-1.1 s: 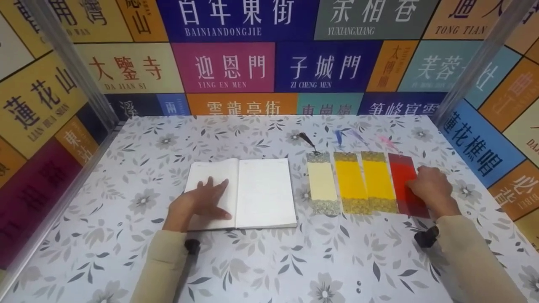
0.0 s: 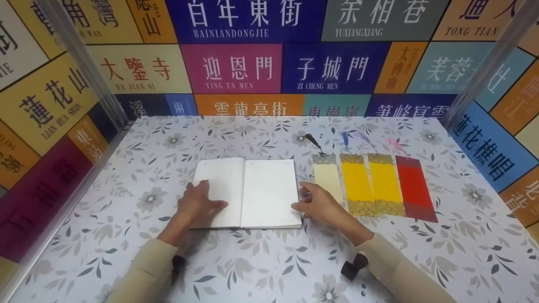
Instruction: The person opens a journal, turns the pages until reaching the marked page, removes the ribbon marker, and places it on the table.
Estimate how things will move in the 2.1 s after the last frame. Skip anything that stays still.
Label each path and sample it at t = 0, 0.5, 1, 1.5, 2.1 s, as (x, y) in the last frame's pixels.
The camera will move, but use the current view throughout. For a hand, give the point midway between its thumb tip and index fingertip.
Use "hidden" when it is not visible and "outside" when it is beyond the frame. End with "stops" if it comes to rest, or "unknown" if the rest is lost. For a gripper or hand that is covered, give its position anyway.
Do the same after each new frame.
black-covered journal: (246, 193) (242, 192) (246, 187) (260, 186) (271, 184)
left hand: (221, 189) (195, 174) (210, 157) (242, 146) (272, 160)
right hand: (302, 190) (299, 198) (300, 190) (304, 180) (307, 175)

